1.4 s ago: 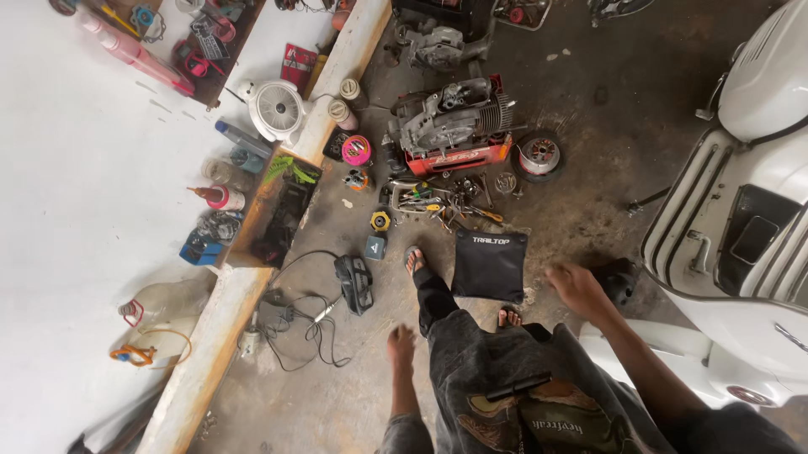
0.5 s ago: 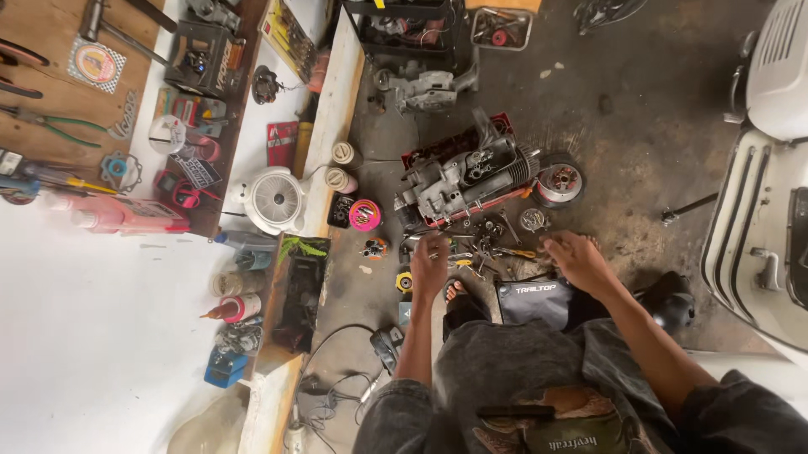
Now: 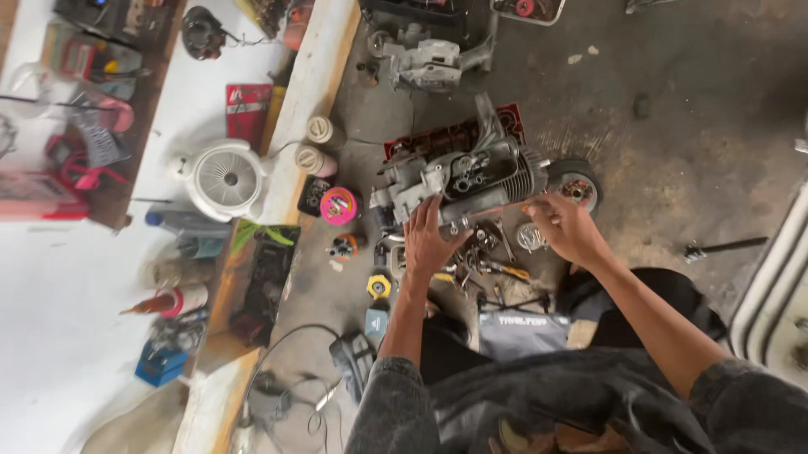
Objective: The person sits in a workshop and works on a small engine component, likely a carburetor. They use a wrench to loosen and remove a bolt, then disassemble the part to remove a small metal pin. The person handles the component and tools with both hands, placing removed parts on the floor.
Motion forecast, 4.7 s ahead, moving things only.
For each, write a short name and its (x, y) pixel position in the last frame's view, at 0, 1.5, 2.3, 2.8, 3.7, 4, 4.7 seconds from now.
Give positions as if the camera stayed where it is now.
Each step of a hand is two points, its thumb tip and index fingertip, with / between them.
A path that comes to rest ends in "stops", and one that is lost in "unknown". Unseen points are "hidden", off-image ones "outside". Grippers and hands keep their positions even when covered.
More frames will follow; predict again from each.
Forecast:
grey metal carburetor-like engine component: (471, 259) (471, 259) (471, 259) (471, 259) (471, 259) (476, 237) (471, 236)
left hand: (473, 232)/(440, 196) (479, 88)/(471, 51) (481, 86)/(477, 58) (470, 115)/(465, 85) (475, 184)/(479, 176) (465, 186)/(466, 177) (460, 188)/(459, 179)
right hand: (530, 206)/(526, 198) (516, 42)/(516, 37) unknown

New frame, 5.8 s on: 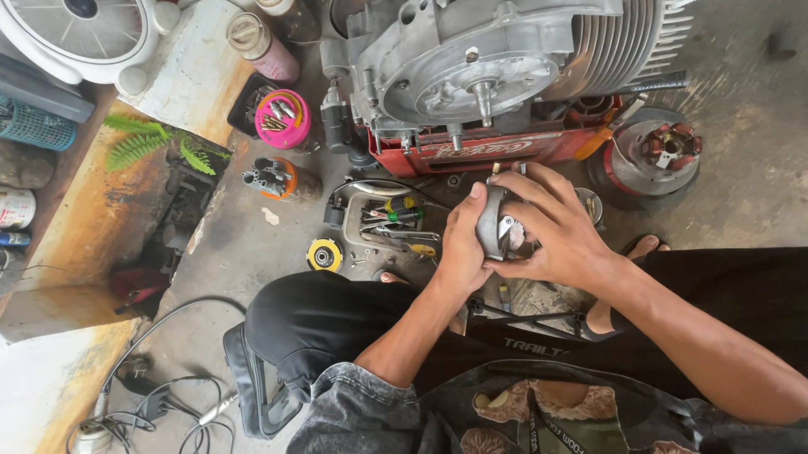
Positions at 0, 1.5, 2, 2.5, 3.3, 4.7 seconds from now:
grey metal carburetor-like engine component: (504, 221) (501, 228) (486, 216) (487, 216) (508, 212) (511, 225)
left hand: (481, 183)/(513, 200) (477, 195)/(510, 183) (445, 181)/(482, 166) (447, 193)/(476, 176) (446, 196)/(473, 183) (451, 188)/(489, 181)
right hand: (483, 256)/(501, 213) (478, 270)/(500, 221) (518, 229)/(520, 190) (511, 230)/(503, 198) (491, 239)/(529, 188) (492, 251)/(533, 217)

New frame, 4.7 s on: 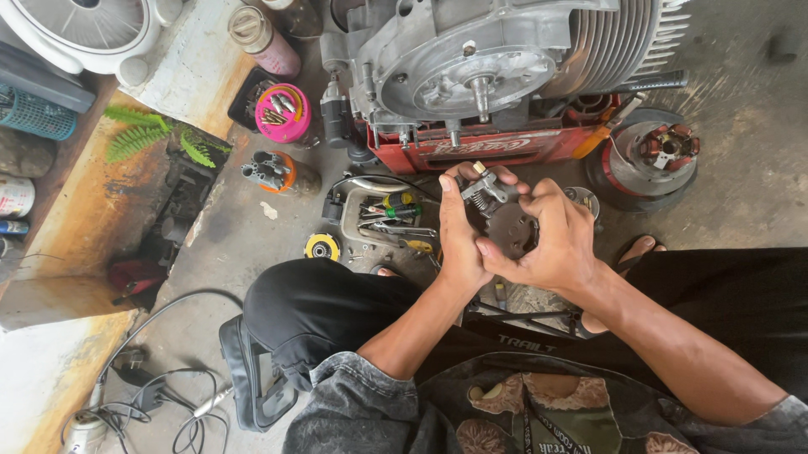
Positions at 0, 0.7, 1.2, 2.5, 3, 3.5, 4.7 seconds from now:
grey metal carburetor-like engine component: (501, 216) (497, 216) (531, 193) (535, 185) stops
left hand: (443, 179)/(481, 173) (445, 179)/(485, 177) (473, 187)/(491, 163) (519, 219)/(495, 159) (534, 222)/(501, 171) (531, 222)/(507, 184) (528, 224)/(518, 190)
right hand: (483, 242)/(524, 209) (481, 248)/(520, 213) (519, 229)/(559, 186) (544, 216)/(568, 176) (561, 216)/(564, 174) (556, 224)/(561, 172) (551, 227)/(564, 171)

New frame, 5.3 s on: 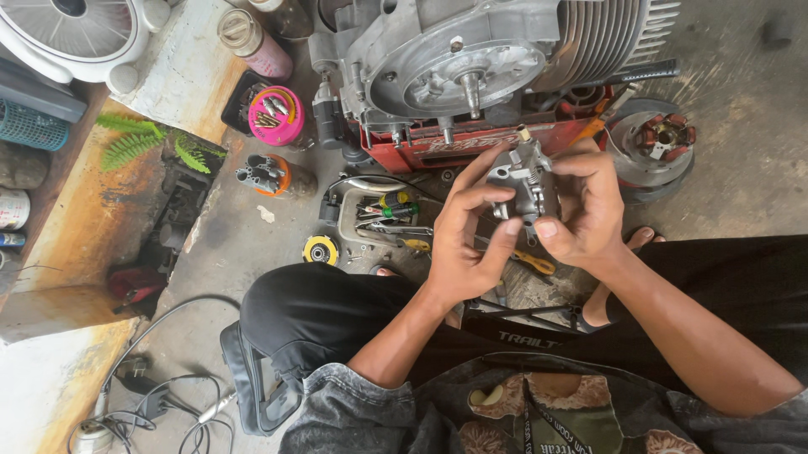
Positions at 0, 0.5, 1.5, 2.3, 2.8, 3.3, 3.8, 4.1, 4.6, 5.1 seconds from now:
grey metal carburetor-like engine component: (524, 187) (524, 186) (522, 205) (534, 207) (539, 195) (520, 188) (525, 183) (532, 185) (526, 190) (517, 192)
left hand: (513, 218)/(510, 196) (509, 214)/(511, 189) (513, 211)/(515, 211) (515, 218)/(522, 223) (528, 226)/(523, 208) (523, 212)/(526, 202) (468, 204)/(495, 190) (456, 181)/(450, 180) (498, 194)/(494, 159) (508, 195)/(490, 164)
right hand: (540, 222)/(553, 166) (542, 219)/(553, 166) (549, 236)/(545, 177) (556, 242)/(554, 185) (564, 209)/(553, 166) (541, 205)/(538, 165) (547, 193)/(538, 162) (545, 197)/(535, 162) (544, 204)/(536, 177) (537, 212)/(539, 172)

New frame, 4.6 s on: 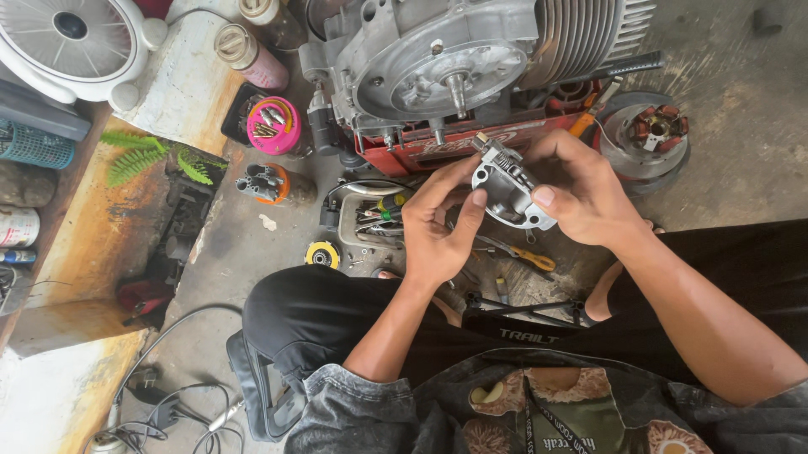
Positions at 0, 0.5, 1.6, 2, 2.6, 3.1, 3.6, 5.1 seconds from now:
grey metal carburetor-like engine component: (513, 185) (504, 188) (449, 190) (390, 219) (369, 216) (362, 213) (305, 212) (343, 206)
small silver combination wrench: (480, 240) (480, 240) (480, 240) (480, 240) (480, 240) (480, 240) (475, 237) (436, 206)
left hand: (484, 190)/(478, 156) (495, 191)/(476, 161) (445, 194)/(433, 149) (376, 213)/(374, 192) (348, 207)/(352, 179) (330, 202)/(344, 174) (267, 204)/(286, 179) (308, 196)/(329, 171)
right hand: (531, 199)/(523, 172) (524, 206)/(525, 167) (472, 223)/(487, 173) (490, 194)/(492, 193) (482, 231)/(477, 224) (495, 253)/(494, 249) (487, 241)/(485, 239) (454, 212)/(455, 208)

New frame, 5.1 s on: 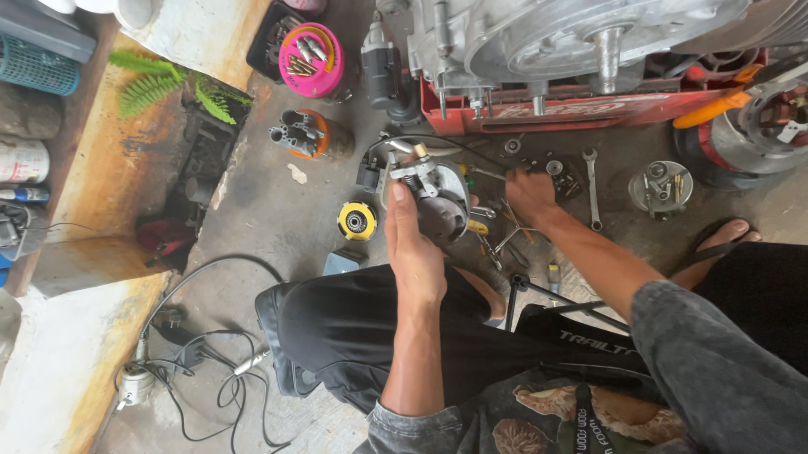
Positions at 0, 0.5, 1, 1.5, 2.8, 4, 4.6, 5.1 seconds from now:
grey metal carburetor-like engine component: (433, 198) (509, 216) (599, 228) (626, 233) (614, 231) (650, 302) (637, 276) (608, 232)
small silver combination wrench: (492, 174) (570, 195) (741, 191) (699, 232) (671, 235) (697, 256) (718, 216) (720, 189)
left hand: (394, 184)/(414, 145) (478, 210)/(496, 175) (631, 247)/(603, 188) (650, 260)/(630, 197) (633, 250)/(624, 198) (669, 333)/(645, 297) (655, 299)/(642, 259) (627, 254)/(595, 219)
right hand: (513, 184)/(515, 179) (592, 181)/(608, 186) (724, 209)/(737, 192) (691, 231)/(670, 201) (676, 237)/(656, 227) (711, 233)/(681, 200) (731, 203)/(718, 146) (753, 201)/(739, 173)

